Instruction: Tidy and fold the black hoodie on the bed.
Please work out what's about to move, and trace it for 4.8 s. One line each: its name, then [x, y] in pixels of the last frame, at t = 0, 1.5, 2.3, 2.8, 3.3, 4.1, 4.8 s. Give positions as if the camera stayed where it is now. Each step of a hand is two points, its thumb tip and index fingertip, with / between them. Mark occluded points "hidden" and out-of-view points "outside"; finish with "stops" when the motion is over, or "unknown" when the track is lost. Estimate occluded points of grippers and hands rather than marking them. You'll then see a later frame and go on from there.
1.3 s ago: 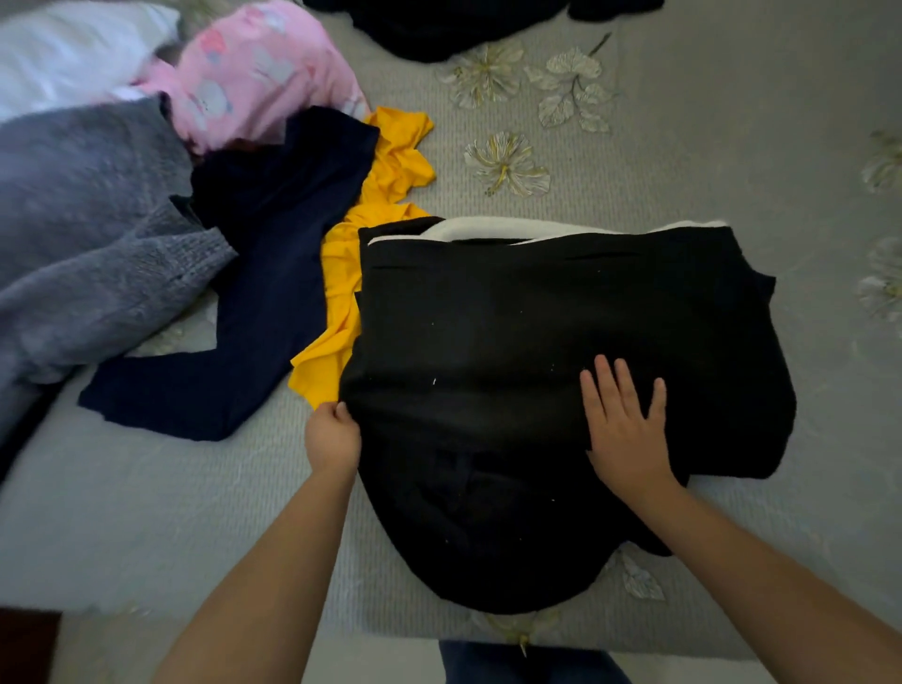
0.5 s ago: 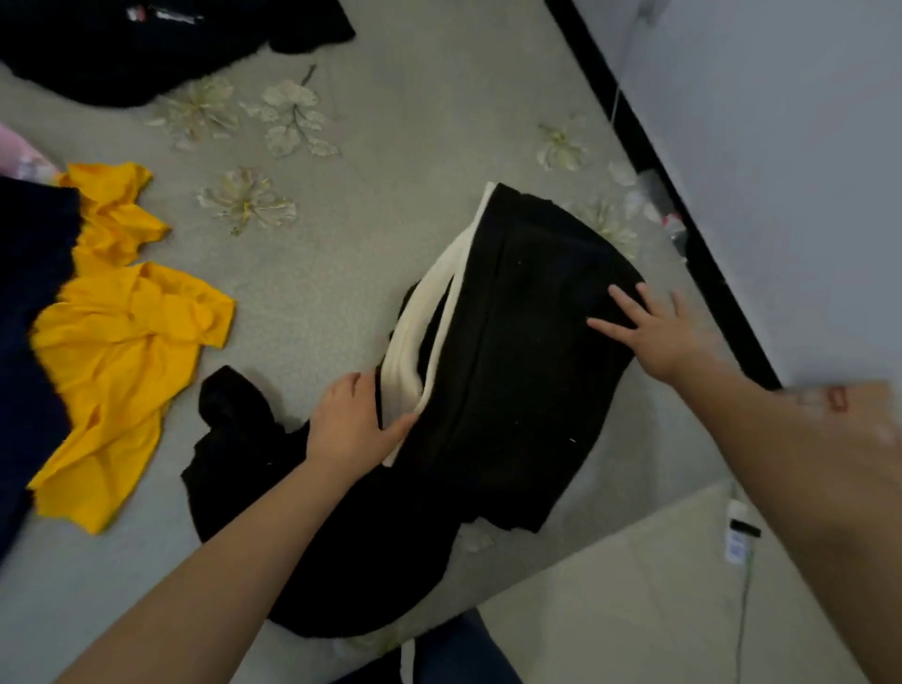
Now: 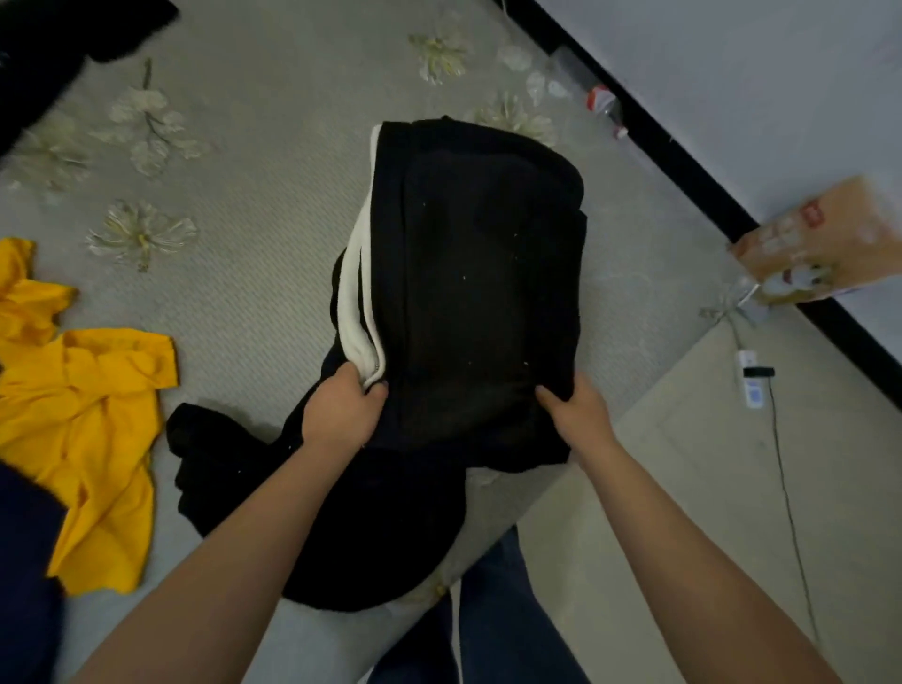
black hoodie with white lining: [472, 296] [552, 295] [560, 298] [890, 228] hidden outside outside
left hand: [378, 378]/[360, 393] [471, 365]/[512, 289] [514, 314]/[562, 289] [708, 235]/[827, 144] unknown
right hand: [533, 386]/[542, 362] [580, 397]/[577, 387] [578, 408]/[604, 367] outside unknown

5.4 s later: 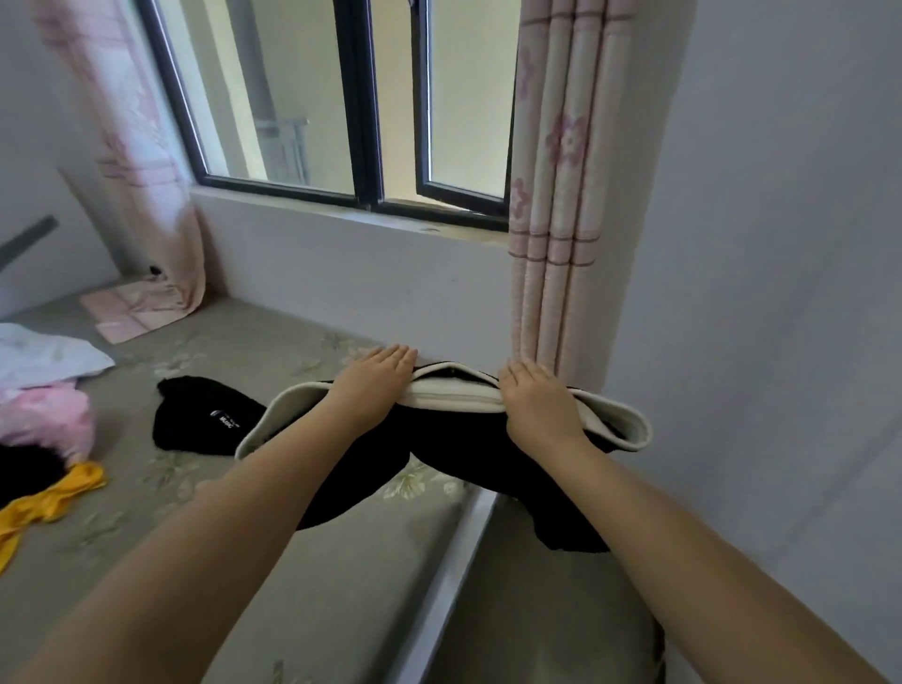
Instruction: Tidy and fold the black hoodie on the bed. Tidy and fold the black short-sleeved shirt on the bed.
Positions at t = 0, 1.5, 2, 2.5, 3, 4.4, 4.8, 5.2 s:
black hoodie with white lining: [451, 423] [415, 331] [408, 345] stops
black short-sleeved shirt with logo: [209, 416] [209, 416] [209, 416] [240, 429] [303, 446] [372, 398] [286, 359] [280, 333]
left hand: [394, 370]/[416, 333] [409, 409]/[403, 398] [335, 447]/[317, 437] [277, 491]/[246, 512] [275, 499]/[245, 513] [315, 372]/[321, 371] [233, 290]/[232, 297] [198, 242]/[211, 235]
right hand: [513, 391]/[496, 351] [433, 410]/[432, 400] [380, 448]/[365, 437] [295, 448]/[287, 449] [356, 460]/[362, 452] [389, 350]/[385, 349] [324, 267]/[320, 269] [316, 213]/[312, 224]

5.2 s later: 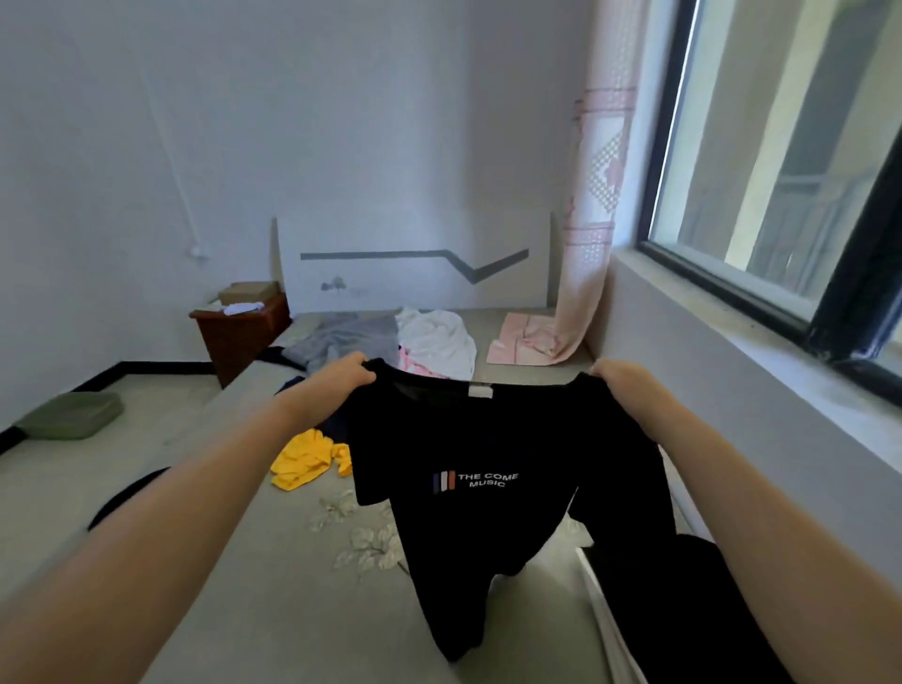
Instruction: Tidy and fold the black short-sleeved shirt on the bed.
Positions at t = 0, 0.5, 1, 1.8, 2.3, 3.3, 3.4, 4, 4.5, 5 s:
black short-sleeved shirt with logo: [486, 487] [424, 537] [371, 565] [385, 520] outside [375, 643] [377, 621] [374, 643] [374, 627] [367, 614]
left hand: [369, 369]/[367, 373] [199, 328]/[194, 337] [212, 411]/[201, 402] [132, 497]/[119, 488] [27, 538]/outside [311, 527]/[301, 521] [319, 506]/[304, 513] [389, 582]/[384, 560] [399, 571]/[388, 563] [401, 568]/[390, 561]
right hand: [589, 376]/[587, 383] [587, 339]/[572, 356] [533, 396]/[529, 386] [559, 444]/[558, 439] [462, 513]/[501, 512] [464, 519]/[471, 520] [465, 510]/[470, 511] [508, 554]/[519, 562] [534, 551]/[546, 558] [450, 547]/[460, 540]

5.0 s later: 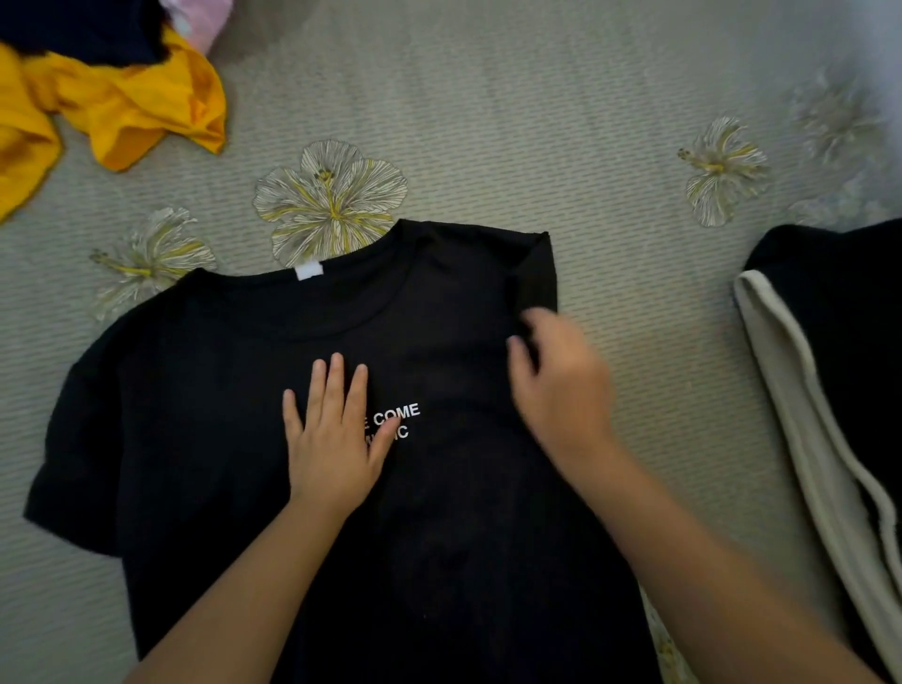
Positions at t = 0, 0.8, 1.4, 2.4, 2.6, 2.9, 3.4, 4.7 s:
black short-sleeved shirt with logo: [352, 487] [349, 493] [317, 494] [335, 505] [326, 535] [383, 546] [380, 550] [431, 651]
left hand: [404, 412]/[356, 361] [61, 477]/[61, 515] outside [192, 480]/[173, 409] [134, 501]/[84, 451] [232, 494]/[193, 438] outside outside
right hand: [512, 343]/[526, 316] [246, 419]/[270, 373] [239, 420]/[273, 370] [267, 382]/[258, 340] [315, 387]/[307, 352] [426, 547]/[421, 490] [612, 660]/[640, 640] outside

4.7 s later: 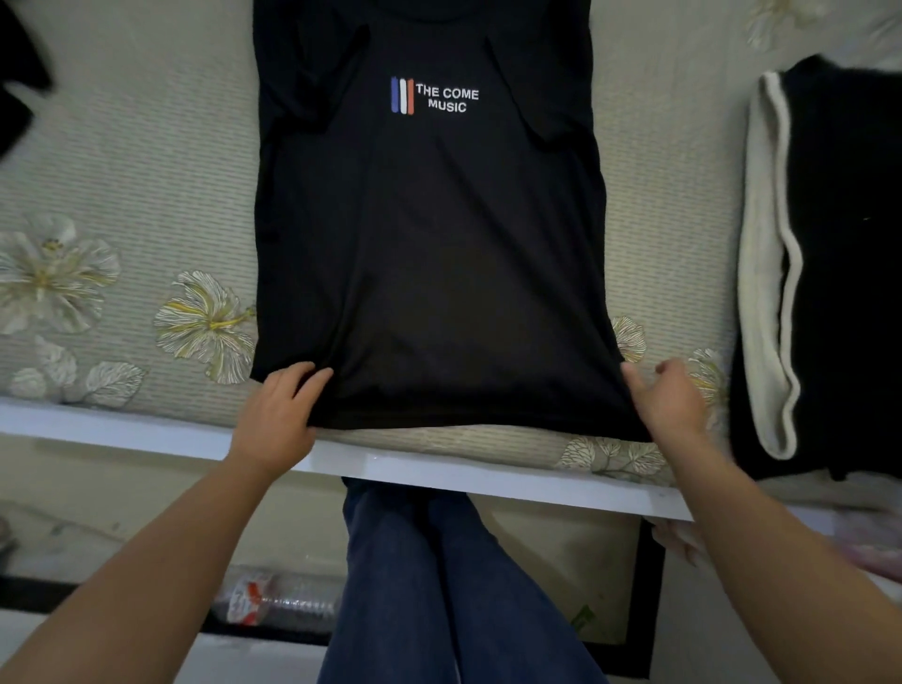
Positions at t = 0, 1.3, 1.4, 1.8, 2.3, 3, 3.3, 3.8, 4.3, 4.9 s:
black short-sleeved shirt with logo: [430, 212] [418, 249] [416, 248] [416, 249] [422, 249] [415, 235] [413, 244] [388, 346] [401, 263] [423, 198]
left hand: [288, 450]/[310, 388] [182, 457]/[232, 426] [204, 451]/[246, 410] [247, 480]/[267, 429] [385, 475]/[384, 417] [277, 430]/[287, 376] [252, 464]/[294, 404] [154, 523]/[197, 479] [128, 199]/[141, 192] [245, 38]/[240, 43]
right hand: [628, 363]/[658, 375] [627, 449]/[607, 394] [624, 447]/[605, 394] [582, 482]/[571, 413] [507, 450]/[479, 410] [568, 416]/[544, 380] [590, 447]/[540, 410] [601, 536]/[575, 504] [678, 259]/[667, 256] [620, 85]/[622, 90]

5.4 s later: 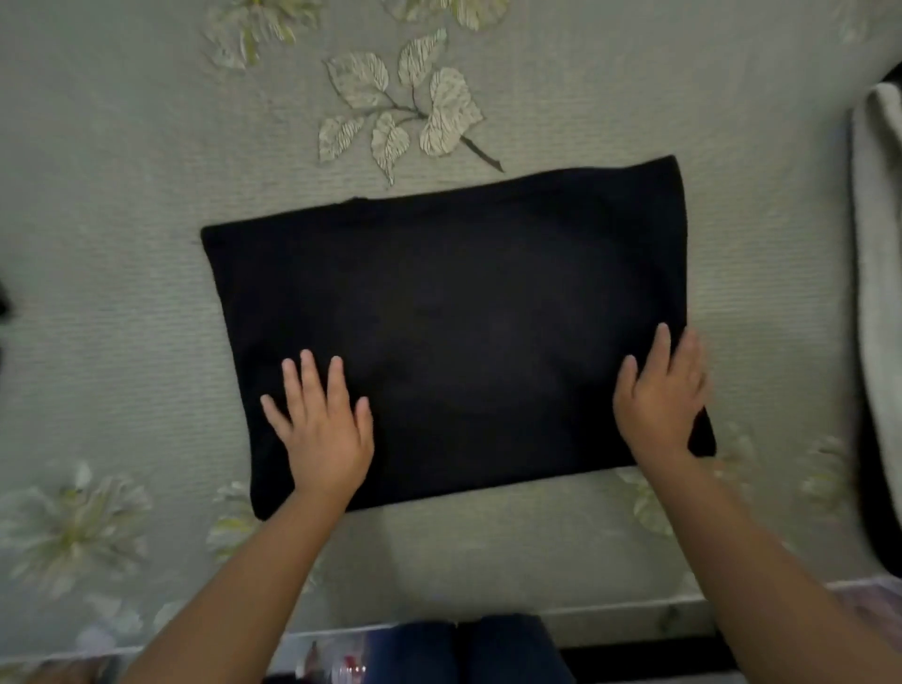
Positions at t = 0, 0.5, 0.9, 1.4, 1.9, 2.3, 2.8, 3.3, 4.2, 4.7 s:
black short-sleeved shirt with logo: [462, 336] [471, 347] [473, 359] [480, 365] [559, 410] [616, 421] [580, 479] [491, 492] [469, 466] [526, 471]
left hand: [356, 397]/[328, 360] [257, 511]/[260, 505] [248, 523]/[246, 519] [389, 461]/[372, 414] [660, 313]/[726, 270] [678, 269]/[691, 255] [584, 309]/[607, 296] [338, 460]/[370, 449] [349, 470]/[383, 445] [354, 412]/[434, 387]
right hand: [631, 359]/[665, 329] [707, 440]/[705, 430] [732, 438]/[728, 442] [668, 446]/[697, 441] [717, 449]/[712, 436] [785, 416]/[807, 397] [713, 526]/[746, 520] [493, 666]/[497, 647] [430, 604]/[447, 551] [587, 606]/[600, 557]

